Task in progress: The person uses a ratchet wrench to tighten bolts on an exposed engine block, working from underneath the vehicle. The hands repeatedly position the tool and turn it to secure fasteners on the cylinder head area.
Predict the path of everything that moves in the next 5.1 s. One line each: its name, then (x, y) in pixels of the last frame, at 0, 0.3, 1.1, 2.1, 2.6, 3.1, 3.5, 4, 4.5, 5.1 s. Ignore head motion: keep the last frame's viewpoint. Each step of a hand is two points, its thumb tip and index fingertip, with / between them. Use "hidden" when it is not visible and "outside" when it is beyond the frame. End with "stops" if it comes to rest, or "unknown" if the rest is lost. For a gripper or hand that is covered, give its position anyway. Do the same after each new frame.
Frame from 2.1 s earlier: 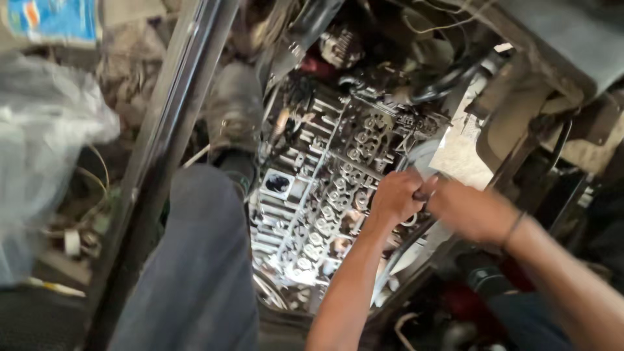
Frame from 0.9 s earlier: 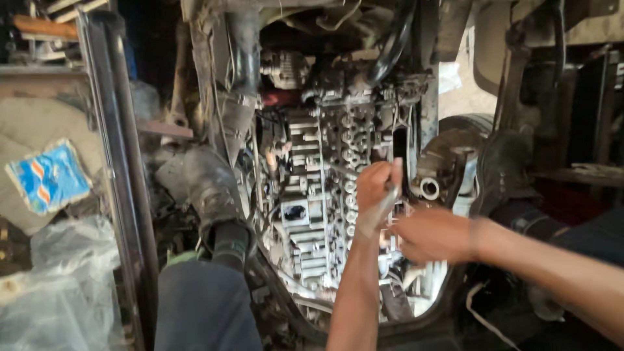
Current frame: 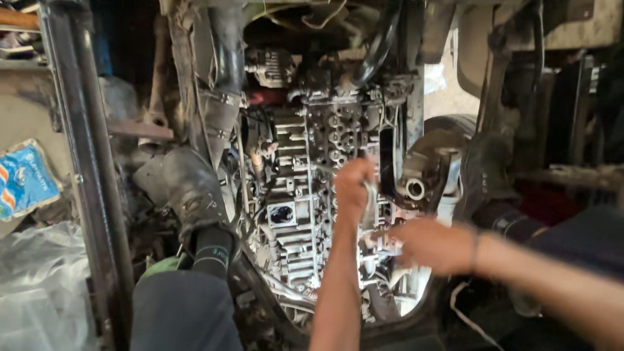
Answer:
L-shaped metal socket wrench: (369, 187) (370, 191) (363, 187) (361, 187) (340, 219) (326, 193) (310, 180) (334, 202) (397, 185) (385, 185)
left hand: (379, 158)/(379, 174) (375, 164)/(372, 183) (376, 163)/(370, 182) (371, 160)/(359, 174) (319, 202)/(340, 202) (315, 188)/(312, 185) (301, 187)/(300, 185) (331, 214)/(321, 201) (343, 185)/(325, 184) (334, 198)/(322, 197)
right hand: (397, 238)/(383, 227) (393, 233)/(380, 220) (403, 215)/(414, 210) (381, 228)/(371, 197) (340, 216)/(346, 201) (308, 171)/(315, 186) (312, 170)/(316, 189) (331, 167)/(334, 191) (419, 132)/(410, 164) (408, 131)/(398, 167)

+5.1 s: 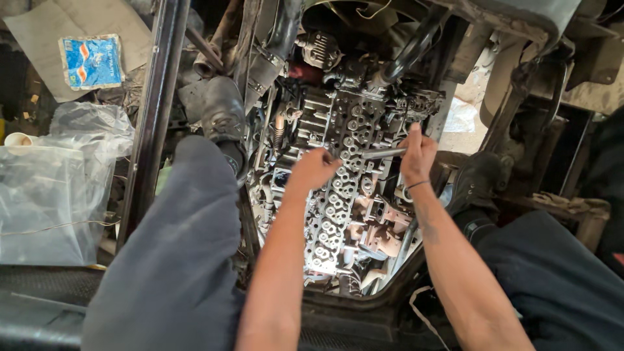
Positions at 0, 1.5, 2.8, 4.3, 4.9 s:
L-shaped metal socket wrench: (387, 153) (412, 170) (402, 168) (413, 170) (402, 166)
left hand: (340, 165)/(330, 164) (440, 164)/(420, 179) (440, 167)/(430, 177) (443, 169)/(425, 178) (442, 173)/(422, 182)
right hand: (419, 110)/(402, 141) (465, 210)/(444, 199) (460, 202)/(451, 195) (463, 197)/(463, 189) (441, 204)/(417, 191)

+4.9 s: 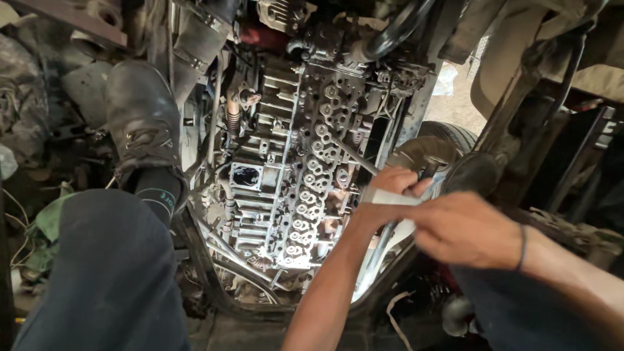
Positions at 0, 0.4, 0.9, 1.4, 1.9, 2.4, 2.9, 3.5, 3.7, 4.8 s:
L-shaped metal socket wrench: (382, 175) (389, 176) (378, 170) (386, 168) (376, 166) (365, 165) (367, 163) (347, 188) (339, 188) (340, 198)
left hand: (428, 183)/(404, 191) (434, 176)/(410, 184) (412, 178)/(413, 156) (412, 226)/(385, 168) (372, 186)/(417, 170) (389, 173)/(411, 179) (401, 152)/(419, 162) (386, 185)/(414, 183) (374, 179)/(402, 178) (360, 172)/(349, 192)
right hand: (428, 234)/(400, 211) (429, 247)/(412, 234) (394, 226)/(394, 202) (386, 224)/(391, 206) (392, 216)/(398, 201) (385, 194)/(389, 186) (382, 178)/(384, 168) (387, 198)/(384, 185) (376, 194)/(375, 181) (387, 174)/(376, 141)

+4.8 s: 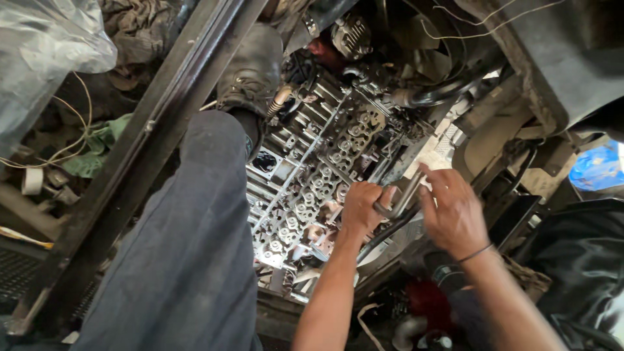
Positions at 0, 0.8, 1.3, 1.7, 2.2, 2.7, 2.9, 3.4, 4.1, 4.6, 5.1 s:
L-shaped metal socket wrench: (375, 205) (373, 198) (382, 199) (378, 204) (383, 200) (374, 201) (380, 193) (380, 208) (375, 204) (381, 198) (385, 195)
left hand: (394, 190)/(376, 203) (407, 200)/(385, 203) (412, 203)/(391, 210) (412, 204)/(394, 211) (409, 200)/(391, 207) (405, 206)/(389, 210) (408, 197)/(391, 202) (404, 202)/(386, 208) (402, 206)/(387, 207) (404, 200)/(385, 204) (407, 199)/(387, 201)
right hand: (430, 195)/(431, 168) (412, 242)/(421, 250) (414, 249)/(419, 251) (403, 253)/(407, 254) (420, 243)/(427, 240) (408, 258)/(396, 241) (410, 244)/(406, 234) (405, 248)/(396, 234) (407, 241)/(399, 224) (421, 232)/(420, 204) (422, 234)/(415, 210)

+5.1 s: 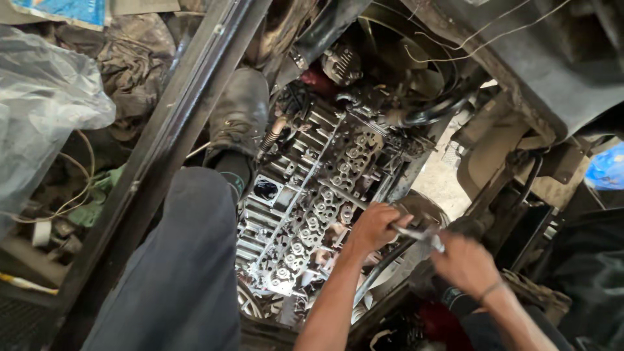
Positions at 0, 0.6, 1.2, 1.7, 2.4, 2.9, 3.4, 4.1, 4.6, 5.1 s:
L-shaped metal socket wrench: (385, 220) (377, 222) (373, 226) (348, 237) (358, 244) (385, 253) (380, 280) (334, 255) (343, 282) (344, 276)
left hand: (407, 223)/(388, 226) (401, 210)/(381, 218) (397, 229)/(381, 231) (365, 246)/(341, 246) (374, 235)/(368, 229) (348, 167)/(333, 158) outside outside outside outside
right hand: (425, 258)/(416, 233) (405, 263)/(392, 245) (378, 244)/(378, 262) (346, 254)/(341, 277) (363, 239)/(353, 256) (401, 219)/(386, 241) (376, 274)/(388, 303) (340, 268)/(351, 283) (337, 285)/(341, 295) (343, 280)/(347, 288)

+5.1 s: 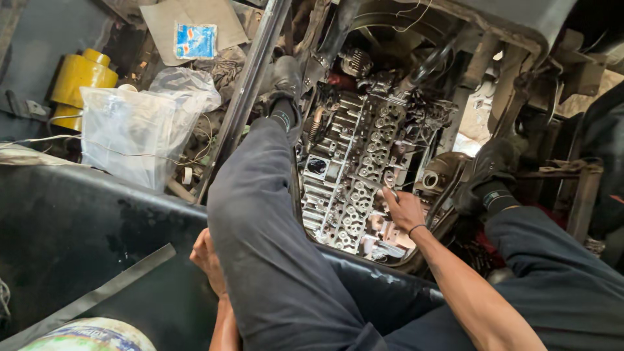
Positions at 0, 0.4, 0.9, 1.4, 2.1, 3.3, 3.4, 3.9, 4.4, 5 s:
L-shaped metal socket wrench: (384, 189) (376, 176) (391, 191) (394, 197) (406, 200) (403, 196) stops
left hand: (241, 239)/(227, 228) (271, 167)/(275, 155) (391, 192)/(389, 184) (411, 193)/(401, 198) (422, 203)/(416, 201) (423, 198)/(415, 202) (422, 199)/(414, 203) (421, 195)/(411, 201) (416, 210)/(415, 204) (422, 208)/(421, 204)
right hand: (382, 187)/(391, 204) (373, 177)/(385, 188) (397, 192)/(397, 199) (432, 183)/(431, 169) (423, 240)/(417, 236) (438, 239)/(429, 226) (417, 238)/(404, 227) (448, 224)/(450, 232) (417, 221)/(407, 216) (411, 231)/(404, 224)

